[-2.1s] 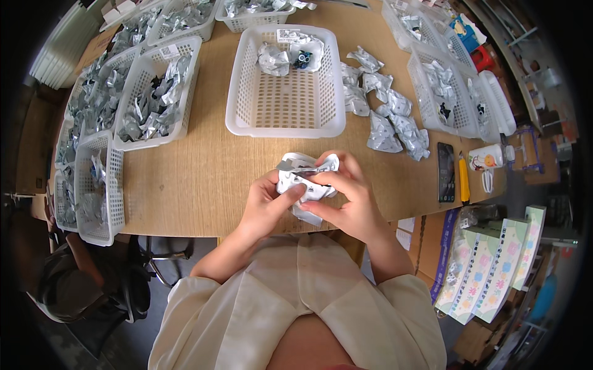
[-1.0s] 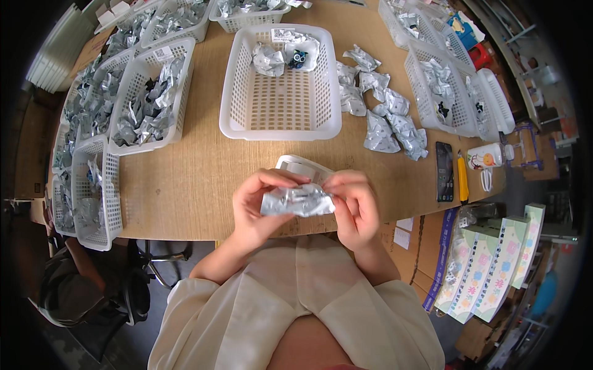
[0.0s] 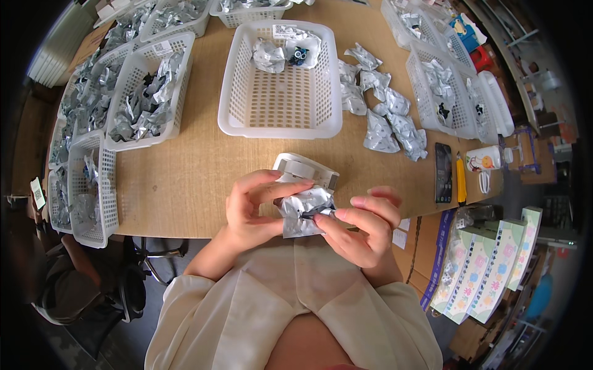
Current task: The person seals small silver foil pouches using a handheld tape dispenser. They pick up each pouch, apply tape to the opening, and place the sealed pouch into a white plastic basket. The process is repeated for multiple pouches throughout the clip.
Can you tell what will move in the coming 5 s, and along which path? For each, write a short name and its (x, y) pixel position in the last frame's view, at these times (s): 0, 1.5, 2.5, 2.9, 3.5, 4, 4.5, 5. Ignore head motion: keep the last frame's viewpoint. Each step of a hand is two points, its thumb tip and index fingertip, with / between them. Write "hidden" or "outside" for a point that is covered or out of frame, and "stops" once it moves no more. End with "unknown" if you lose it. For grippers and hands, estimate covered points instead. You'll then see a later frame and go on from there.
silver foil pouch: (306, 211) (304, 196) (302, 201) (302, 180) (303, 198) (303, 215) (304, 202) (289, 212)
left hand: (306, 223)/(276, 180) (302, 205)/(299, 180) (276, 183)/(287, 183) (286, 183)/(285, 168) (287, 193)/(297, 184) (286, 218)/(291, 202) (284, 215)/(292, 205) (272, 218)/(282, 211)
right hand: (319, 216)/(321, 221) (330, 198)/(337, 185) (323, 185)/(315, 180) (321, 182)/(322, 165) (318, 186)/(310, 181) (318, 199)/(316, 200) (325, 187)/(324, 170) (336, 178)/(335, 171)

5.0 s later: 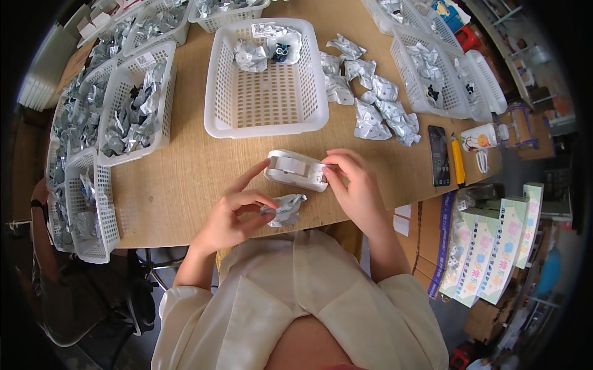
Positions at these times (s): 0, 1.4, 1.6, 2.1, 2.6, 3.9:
silver foil pouch: (284, 209) (278, 189) (278, 181) (284, 175) (272, 172) (287, 208)
left hand: (268, 217)/(277, 209) (266, 217)/(275, 209) (265, 209)/(275, 201) (269, 207)/(274, 199) (257, 191)/(246, 162) (273, 212)/(269, 167)
right hand: (329, 170)/(328, 163) (331, 195)/(335, 193) (297, 190)/(303, 190) (285, 182)/(311, 145) (322, 159)/(327, 133) (343, 171)/(341, 170)

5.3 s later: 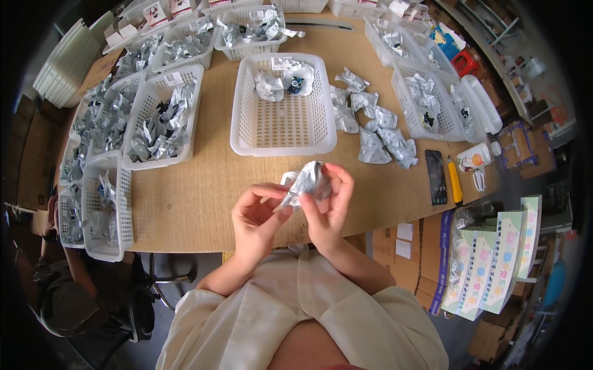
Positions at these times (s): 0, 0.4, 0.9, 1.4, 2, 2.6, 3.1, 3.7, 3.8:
silver foil pouch: (305, 185) (307, 186) (358, 132) (358, 119) stops
left hand: (289, 210)/(281, 196) (290, 198)/(289, 182) (293, 182)/(290, 151) (234, 162)/(234, 152) (242, 153)/(241, 145) (239, 153)/(240, 145) (232, 152)/(232, 144) (246, 152)/(247, 144) (248, 152)/(247, 143)
right hand: (299, 195)/(327, 163) (303, 197)/(334, 161) (347, 144)/(365, 123) (426, 182)/(454, 172) (434, 191)/(441, 180) (445, 182)/(445, 174) (446, 184)/(451, 175) (457, 181)/(463, 176) (458, 181)/(465, 176)

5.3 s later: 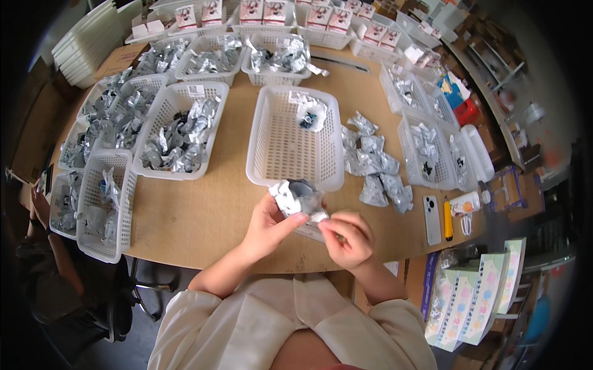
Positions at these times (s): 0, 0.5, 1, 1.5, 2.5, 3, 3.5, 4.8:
silver foil pouch: (298, 200) (321, 243) (318, 256) (321, 262) (332, 256) (318, 265) (320, 248) (315, 249)
left hand: (304, 219)/(302, 184) (320, 258)/(319, 236) (315, 274)/(319, 249) (315, 281)/(321, 260) (307, 267)/(317, 254) (309, 262)/(314, 255) (310, 258)/(310, 243) (305, 257)/(307, 241)
right hand: (321, 224)/(326, 222) (328, 260)/(339, 251) (319, 267)/(329, 252) (319, 271)/(326, 254) (335, 256)/(342, 248) (316, 268)/(327, 265) (335, 260)/(355, 238) (326, 247)/(330, 243)

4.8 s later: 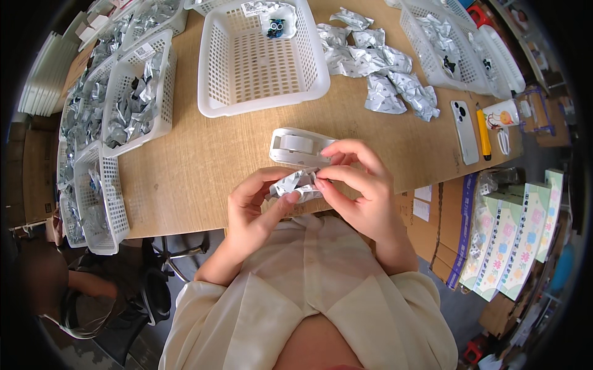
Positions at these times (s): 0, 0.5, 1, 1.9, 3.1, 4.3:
silver foil pouch: (296, 187) (308, 196) (309, 213) (296, 192) (305, 197) (300, 172)
left hand: (294, 197)/(293, 175) (289, 187)/(298, 176) (276, 196)/(288, 190) (281, 196)/(282, 186) (288, 196)/(289, 191) (281, 193)/(280, 187)
right hand: (320, 179)/(323, 173) (324, 179)/(328, 172) (319, 191)/(316, 186) (332, 179)/(343, 149) (330, 146)/(336, 147) (327, 178)/(334, 180)

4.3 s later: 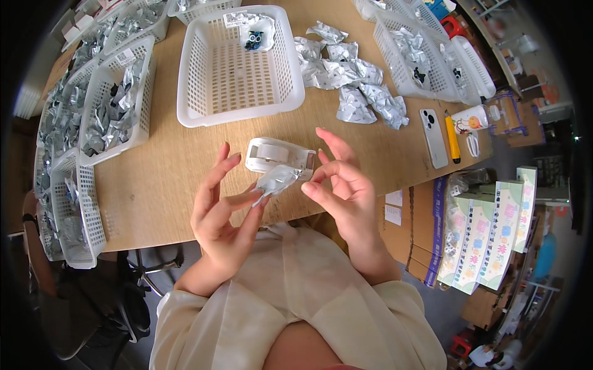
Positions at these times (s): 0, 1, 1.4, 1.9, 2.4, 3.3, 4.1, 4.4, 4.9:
silver foil pouch: (277, 180) (276, 191) (272, 193) (271, 199) (277, 202) (277, 203) (277, 170) (282, 169) (285, 188)
left hand: (259, 201)/(258, 195) (254, 189)/(252, 185) (254, 196)/(253, 188) (256, 196)/(257, 187) (265, 199)/(267, 191) (264, 198)/(266, 190) (257, 192)/(259, 188) (257, 185)/(255, 180) (269, 194)/(272, 191)
right hand: (304, 185)/(311, 187) (291, 179)/(293, 168) (292, 188)/(294, 174) (322, 155)/(322, 146) (306, 156)/(313, 154) (319, 160)/(315, 163) (275, 180)/(282, 185) (261, 185)/(314, 142) (283, 202)/(282, 181)

